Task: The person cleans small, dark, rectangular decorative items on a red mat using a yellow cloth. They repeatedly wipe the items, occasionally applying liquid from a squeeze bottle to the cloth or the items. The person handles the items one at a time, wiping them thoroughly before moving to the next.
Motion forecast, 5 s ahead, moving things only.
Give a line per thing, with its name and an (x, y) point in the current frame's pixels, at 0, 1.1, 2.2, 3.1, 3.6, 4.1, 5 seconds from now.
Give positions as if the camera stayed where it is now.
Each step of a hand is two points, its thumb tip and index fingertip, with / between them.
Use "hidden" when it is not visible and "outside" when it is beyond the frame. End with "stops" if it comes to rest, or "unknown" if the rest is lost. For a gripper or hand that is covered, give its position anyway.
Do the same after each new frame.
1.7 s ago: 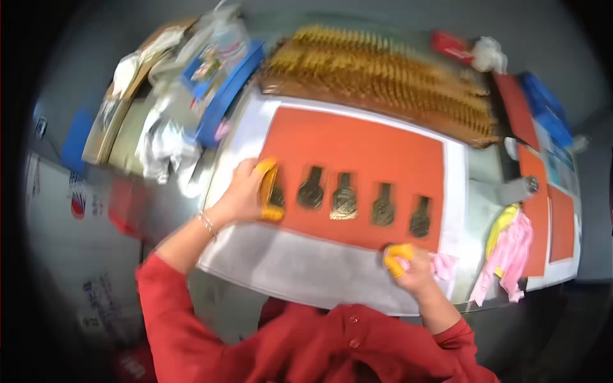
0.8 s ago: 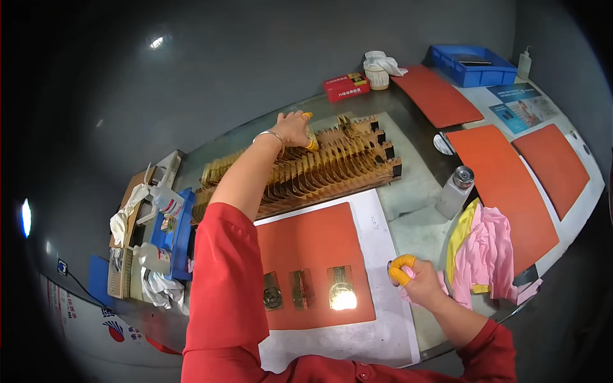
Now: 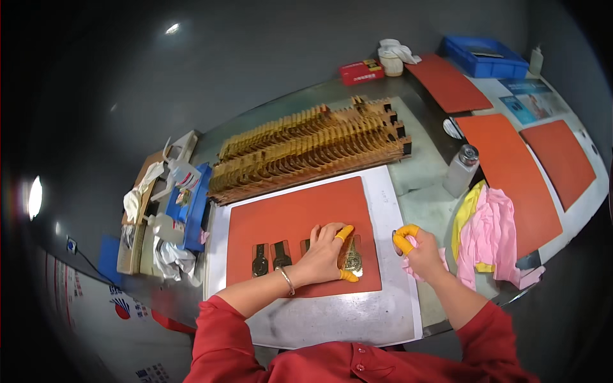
dark and gold rectangular plate: (281, 256) (281, 256) (281, 256) (283, 263) (307, 105) (339, 106) hidden
dark and gold rectangular plate: (306, 248) (306, 248) (333, 103) hidden hidden hidden hidden
dark and gold rectangular plate: (351, 257) (328, 112) hidden hidden hidden hidden hidden
pink cloth with grey wiping pad: (408, 252) (410, 255) (412, 256) (411, 257) (408, 253) (400, 250) (407, 235)
left hand: (355, 278)/(350, 229) (331, 118)/(330, 98) (337, 115)/(327, 93) (289, 285)/(279, 242) (312, 122)/(300, 90) (334, 115)/(336, 91) (276, 258)/(271, 221)
right hand: (396, 239)/(395, 241) (398, 246)/(399, 245) (399, 247)/(398, 247) (401, 238)/(401, 238) (396, 244)/(396, 244) (386, 243)/(384, 245) (384, 229)/(385, 233)

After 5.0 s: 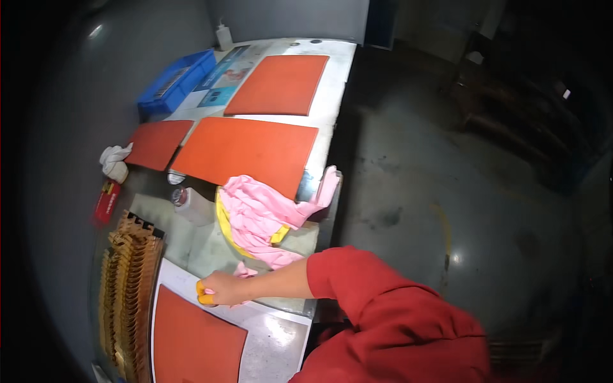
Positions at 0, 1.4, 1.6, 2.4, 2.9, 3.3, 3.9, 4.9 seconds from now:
dark and gold rectangular plate: hidden hidden (120, 237) (217, 359) (199, 357) stops
pink cloth with grey wiping pad: (218, 287) (234, 303) (233, 302) (234, 294) (236, 313) outside outside hidden
left hand: outside/(177, 373) (126, 251)/(111, 236) (128, 243)/(112, 228) (219, 369)/(199, 346) (219, 382)/(195, 370) outside outside unknown
right hand: (202, 304)/(208, 303) (222, 310)/(223, 310) (222, 309)/(223, 309) (214, 296)/(216, 296) (205, 301)/(207, 308) outside unknown

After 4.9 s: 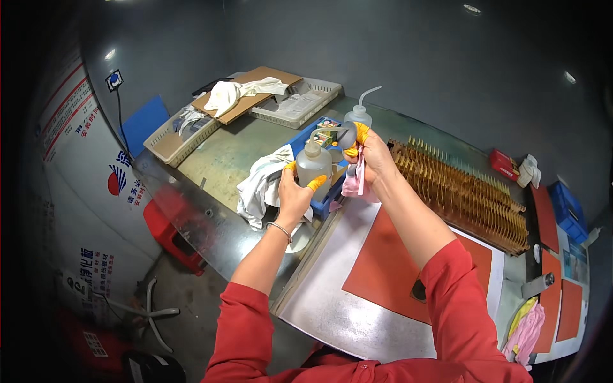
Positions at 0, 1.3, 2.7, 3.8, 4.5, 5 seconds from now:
pink cloth with grey wiping pad: (353, 161) (445, 300) (458, 315) (464, 307) (468, 303) (465, 316)
left hand: (322, 179)/(301, 164) (420, 295)/(427, 264) (385, 251)/(388, 240) stops
right hand: (352, 126)/(346, 126) (437, 294)/(437, 291) (423, 290)/(426, 287) (427, 279)/(428, 275) (427, 283)/(428, 278) (422, 295)/(427, 293)

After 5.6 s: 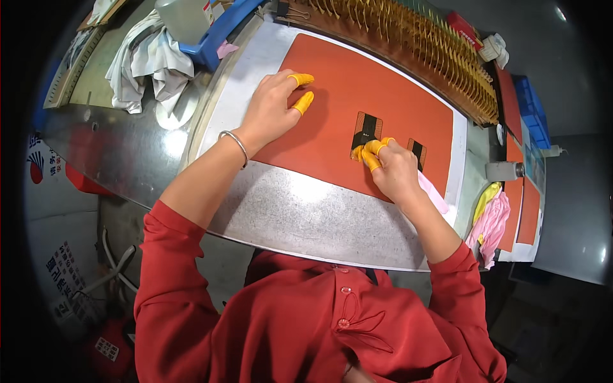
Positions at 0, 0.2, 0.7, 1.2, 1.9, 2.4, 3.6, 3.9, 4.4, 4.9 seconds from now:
pink cloth with grey wiping pad: (428, 190) (428, 189) (427, 174) (429, 171) (431, 174) (432, 170) (429, 156) stops
right hand: (367, 158)/(369, 152) (367, 154)/(368, 148) (369, 139)/(372, 135) (374, 144)/(374, 140) (374, 145)/(376, 140) (371, 142)/(372, 137) (375, 122)/(375, 119) (374, 127)/(373, 123) (374, 124)/(375, 121) (375, 129)/(377, 126)

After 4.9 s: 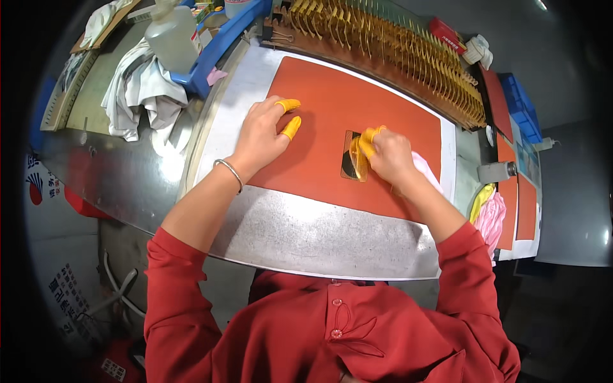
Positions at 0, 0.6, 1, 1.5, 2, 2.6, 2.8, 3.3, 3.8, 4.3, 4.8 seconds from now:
pink cloth with grey wiping pad: (421, 167) (420, 164) (420, 163) (421, 176) (423, 181) (423, 156) (424, 161) (423, 178) (421, 162) (422, 174) (402, 201)
right hand: (365, 145)/(367, 142) (362, 139)/(363, 135) (362, 145)/(363, 141) (361, 166)/(362, 160) (361, 174)/(362, 169) (363, 136)/(366, 132) (359, 136)/(363, 133) (359, 174)/(361, 168) (354, 143)/(356, 140) (355, 154)/(358, 149) (369, 189)/(370, 188)

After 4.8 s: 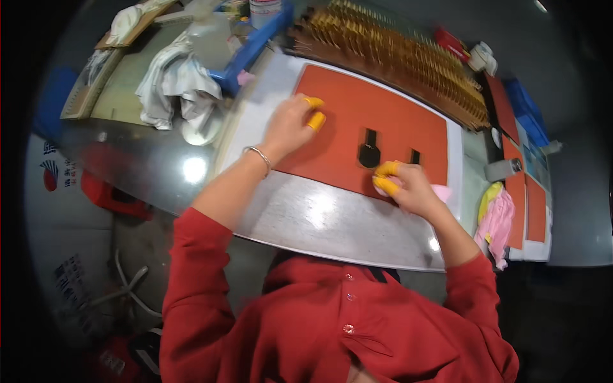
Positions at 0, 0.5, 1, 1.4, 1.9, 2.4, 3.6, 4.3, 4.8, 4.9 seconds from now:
pink cloth with grey wiping pad: (412, 190) (327, 59) (260, 26) (257, 17) (259, 18) (501, 159) (451, 213) (453, 210) stops
left hand: (320, 116)/(321, 105) (221, 64)/(203, 45) (234, 48)/(206, 39) (231, 47)/(208, 40) (229, 44)/(207, 37) (280, 80)/(259, 50) (335, 119)/(334, 95) stops
right hand: (381, 179)/(382, 179) (328, 19)/(322, 25) outside outside outside (505, 118)/(493, 120) (412, 171)/(414, 171) stops

